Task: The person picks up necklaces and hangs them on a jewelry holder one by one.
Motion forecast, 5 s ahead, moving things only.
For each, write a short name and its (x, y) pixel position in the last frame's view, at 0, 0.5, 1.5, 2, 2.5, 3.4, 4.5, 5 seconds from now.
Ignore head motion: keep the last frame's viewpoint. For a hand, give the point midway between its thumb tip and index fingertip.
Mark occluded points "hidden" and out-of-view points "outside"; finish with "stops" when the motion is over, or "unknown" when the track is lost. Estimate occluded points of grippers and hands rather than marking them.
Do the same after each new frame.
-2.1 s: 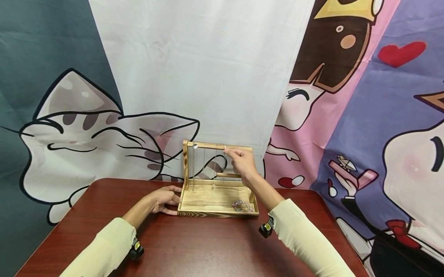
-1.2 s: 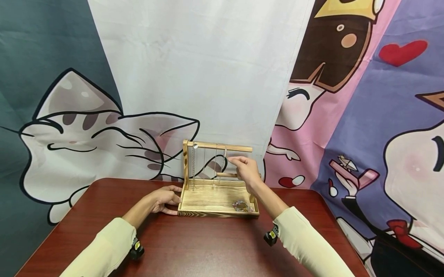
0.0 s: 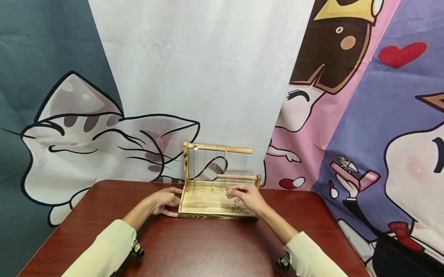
colorful beaded necklace: (240, 208) (238, 208) (236, 207) (224, 204) (213, 201) (216, 200) stops
right hand: (227, 192) (229, 204) (231, 213) (219, 208) (207, 202) (221, 195) stops

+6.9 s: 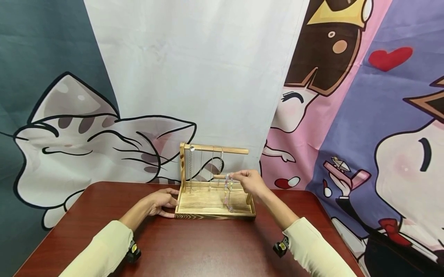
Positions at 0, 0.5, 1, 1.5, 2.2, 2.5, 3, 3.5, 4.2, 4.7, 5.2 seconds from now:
colorful beaded necklace: (229, 190) (229, 185) (231, 177) (235, 168) (246, 149) (253, 141) (257, 141) (252, 148) (247, 153) (245, 156) (240, 159)
right hand: (229, 178) (231, 169) (234, 160) (239, 149) (254, 126) (260, 117) (263, 116) (257, 126) (250, 132) (249, 134) (243, 138)

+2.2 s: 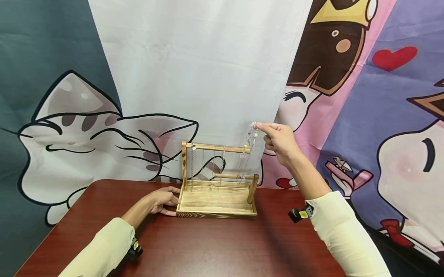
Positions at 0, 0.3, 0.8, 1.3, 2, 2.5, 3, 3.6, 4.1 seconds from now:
colorful beaded necklace: (248, 148) (255, 140) (259, 140) (253, 147) (248, 153) (246, 155) (241, 159) (235, 163) (232, 167)
right hand: (256, 126) (262, 116) (265, 116) (259, 125) (252, 131) (251, 133) (245, 137) (238, 144) (235, 151)

